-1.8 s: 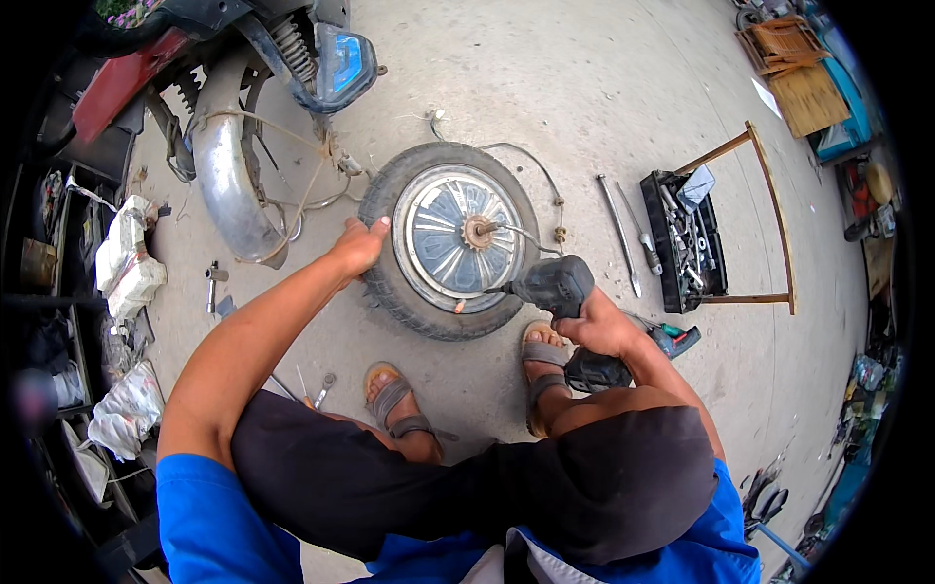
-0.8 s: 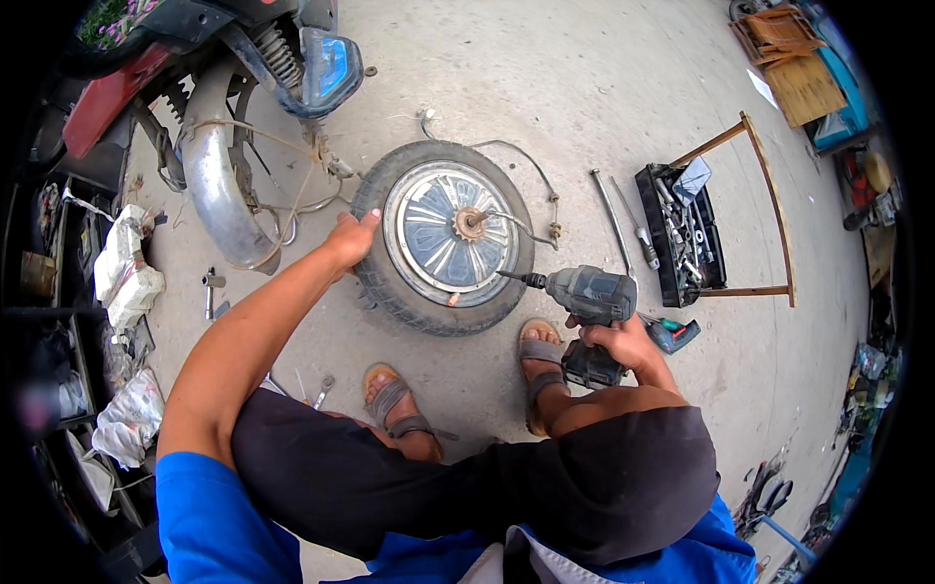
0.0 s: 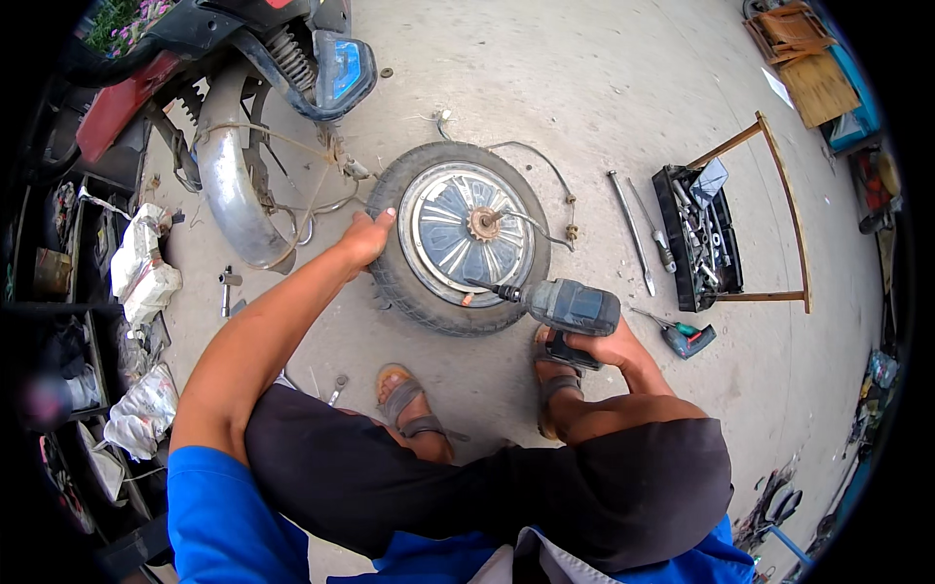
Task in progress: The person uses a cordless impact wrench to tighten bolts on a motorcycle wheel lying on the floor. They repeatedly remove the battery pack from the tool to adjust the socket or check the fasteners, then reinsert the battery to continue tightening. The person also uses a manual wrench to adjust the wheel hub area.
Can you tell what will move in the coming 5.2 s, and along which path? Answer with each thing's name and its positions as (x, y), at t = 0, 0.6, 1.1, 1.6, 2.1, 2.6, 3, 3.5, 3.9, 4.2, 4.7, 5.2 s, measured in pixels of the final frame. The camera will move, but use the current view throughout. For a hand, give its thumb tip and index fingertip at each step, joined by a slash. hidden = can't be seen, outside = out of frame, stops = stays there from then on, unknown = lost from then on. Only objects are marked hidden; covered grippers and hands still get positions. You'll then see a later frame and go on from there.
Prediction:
cordless impact wrench: (574, 314) (560, 310) (561, 303) (530, 293) (540, 296) (553, 304) (567, 303) (566, 294) stops
long bit with black socket adapter: (498, 289) (483, 291) (486, 289) (463, 290) (470, 285) (478, 287) (490, 278) (484, 257) (482, 250) (478, 257) (481, 256) (486, 262)
right hand: (571, 344)/(564, 315) (554, 336)/(547, 306) (563, 325)/(556, 308) (546, 305)/(535, 289) (538, 318)/(531, 299) (549, 329)/(535, 299) (566, 331)/(546, 297) (559, 323)/(543, 292) (552, 319)/(536, 289) (555, 324)/(538, 294) (558, 321)/(540, 301) (564, 327)/(543, 306)

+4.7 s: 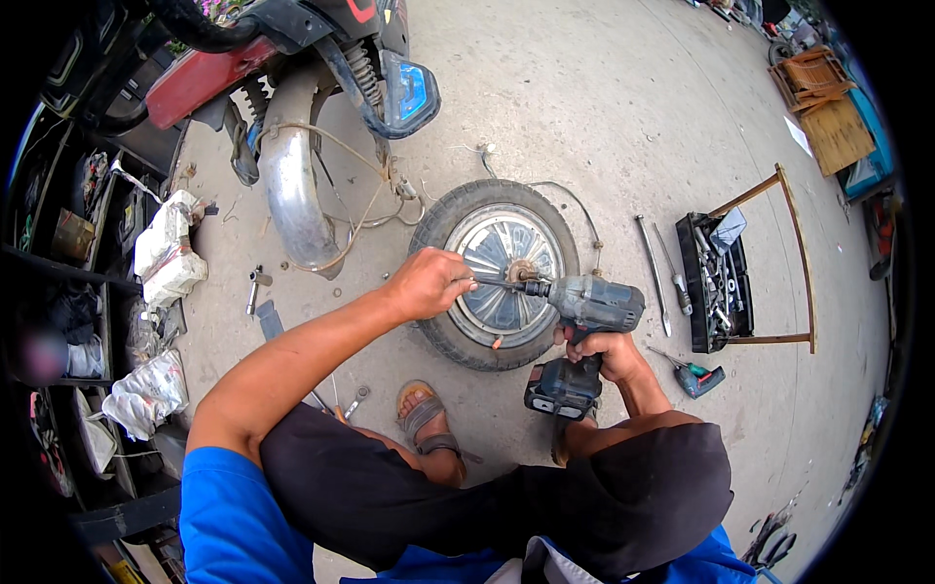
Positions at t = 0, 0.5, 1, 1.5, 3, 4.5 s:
cordless impact wrench: (590, 324) (592, 325) (601, 338) (662, 358) (696, 429) (696, 429)
long bit with black socket adapter: (520, 286) (524, 292) (538, 301) (538, 295) (557, 329) (580, 358)
left hand: (471, 288)/(470, 282) (476, 293)/(480, 285) (499, 300)/(506, 290) (498, 293)/(496, 288) (526, 321)/(523, 319) (567, 350)/(545, 342)
right hand: (585, 351)/(570, 332) (591, 357)/(572, 337) (600, 367)/(582, 346) (643, 381)/(636, 355) (631, 430)/(629, 436) (595, 368)/(579, 375)

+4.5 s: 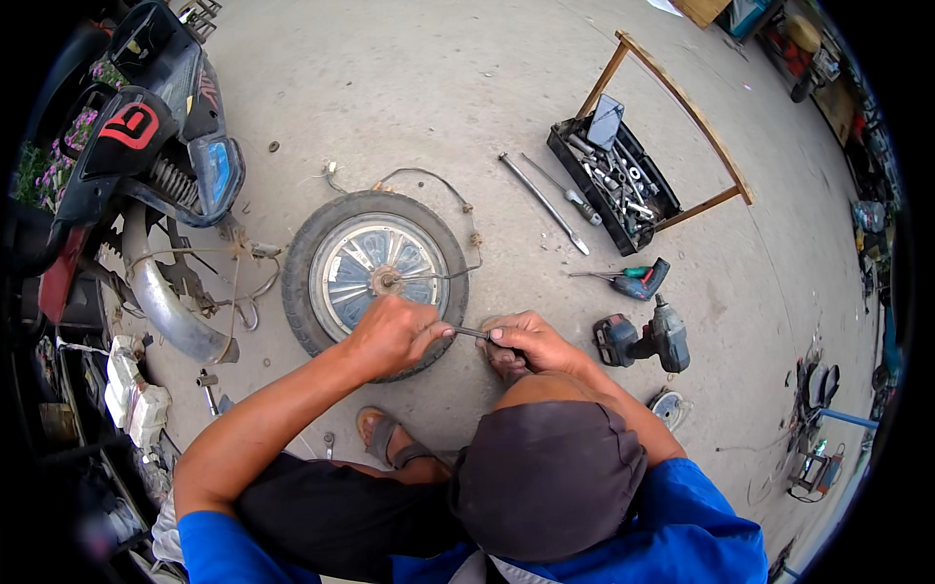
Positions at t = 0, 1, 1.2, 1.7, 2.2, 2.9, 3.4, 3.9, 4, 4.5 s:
long bit with black socket adapter: (472, 333) (466, 315) (462, 324) (466, 334) (563, 273) (581, 304) (479, 301) (355, 305) (344, 299) (344, 307)
left hand: (450, 333)/(425, 335) (438, 319)/(422, 321) (440, 324)/(422, 324) (451, 336)/(427, 335) (421, 311)/(410, 314) (406, 325)/(395, 326) (334, 287)/(330, 288) (313, 301)/(292, 307) (316, 299)/(299, 309) (319, 282)/(303, 293)
right hand: (494, 335)/(484, 347) (495, 319)/(482, 326) (489, 326)/(480, 334) (480, 339)/(474, 351) (557, 290)/(555, 303) (575, 311)/(572, 323) (495, 307)/(499, 318) (375, 305)/(389, 302) (366, 298)/(380, 294) (362, 303)/(376, 297)

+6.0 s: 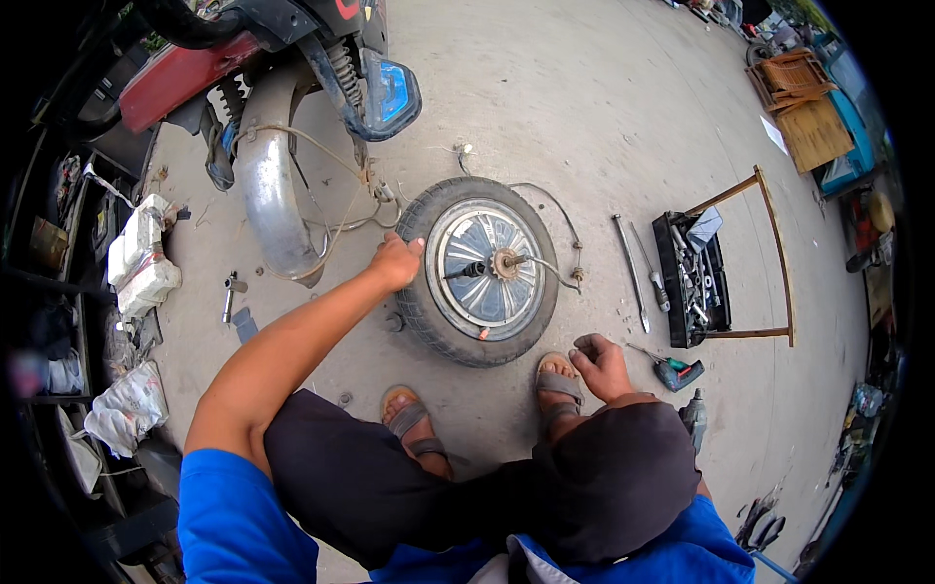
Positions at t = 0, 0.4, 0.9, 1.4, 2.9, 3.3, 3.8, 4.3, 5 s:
cordless impact wrench: (694, 420) (694, 420) (688, 413) (669, 399) (507, 296) (503, 289) (492, 294) (508, 302) (532, 294)
left hand: (413, 240)/(384, 242) (404, 239)/(380, 237) (402, 238)/(375, 232) (394, 239)/(363, 229) (425, 246)/(392, 241) (424, 245)/(395, 243) (423, 242)/(394, 242) (422, 245)/(390, 240) (443, 276)/(449, 246)
right hand: (568, 355)/(574, 348) (631, 415)/(633, 424) (684, 417)/(681, 418) (673, 387)/(673, 390) (536, 316)/(530, 294) (535, 313)/(521, 283) (519, 319)/(516, 302) (529, 325)/(523, 303) (542, 318)/(532, 306)

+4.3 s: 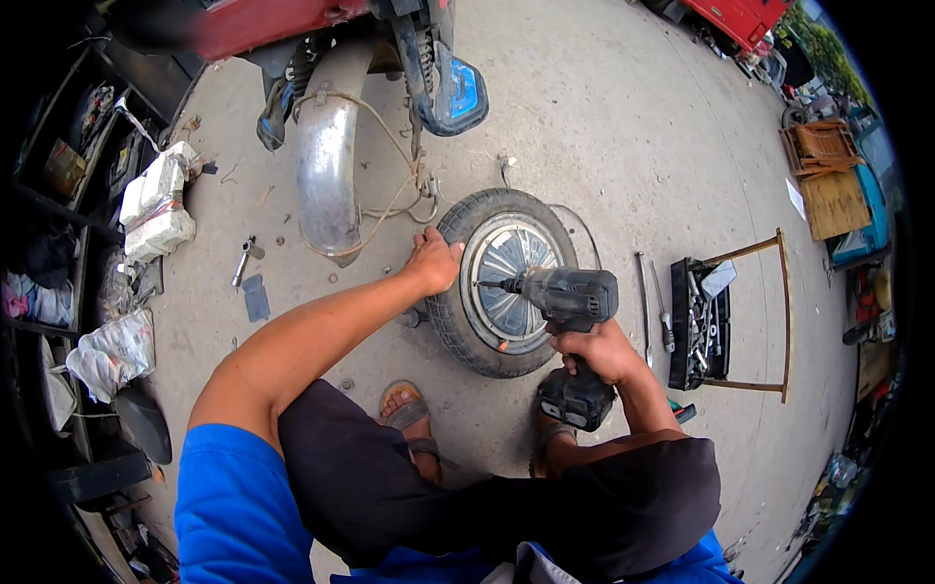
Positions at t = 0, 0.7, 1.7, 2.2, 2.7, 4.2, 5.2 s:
cordless impact wrench: (577, 318) (591, 317) (644, 359) (644, 371) (645, 372) (687, 475) (679, 479)
long bit with black socket adapter: (504, 285) (514, 271) (562, 299) (560, 317) (559, 321) (488, 292) (535, 343)
left hand: (460, 246)/(428, 234) (479, 280)/(490, 253) (537, 295)/(547, 284) (540, 313)/(553, 302) (544, 310)/(559, 302) (512, 295)/(512, 296) (559, 342)/(559, 339)
right hand: (556, 343)/(553, 322) (569, 339)/(561, 326) (617, 378)/(596, 358) (613, 391)/(595, 370) (612, 395)/(593, 372) (671, 464)/(676, 464) (620, 396)/(608, 385)

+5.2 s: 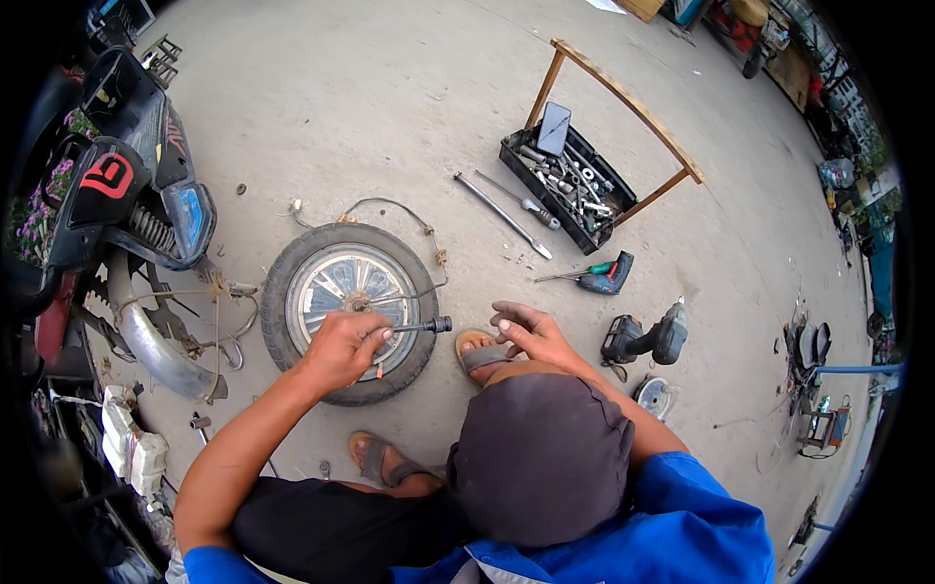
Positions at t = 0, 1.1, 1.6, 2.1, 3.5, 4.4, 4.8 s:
long bit with black socket adapter: (427, 326) (544, 276) (564, 316) (481, 264) (307, 306) (304, 308) (311, 297)
left hand: (387, 332)/(390, 329) (387, 334)/(384, 305) (370, 342)/(371, 324) (286, 309)/(275, 289) (310, 327)/(267, 310) stops
right hand: (507, 322)/(498, 317) (538, 294)/(536, 299) (566, 315)/(570, 321) (497, 275)/(496, 277) (327, 310)/(333, 305) (326, 307)/(320, 290) (494, 310)/(498, 301)

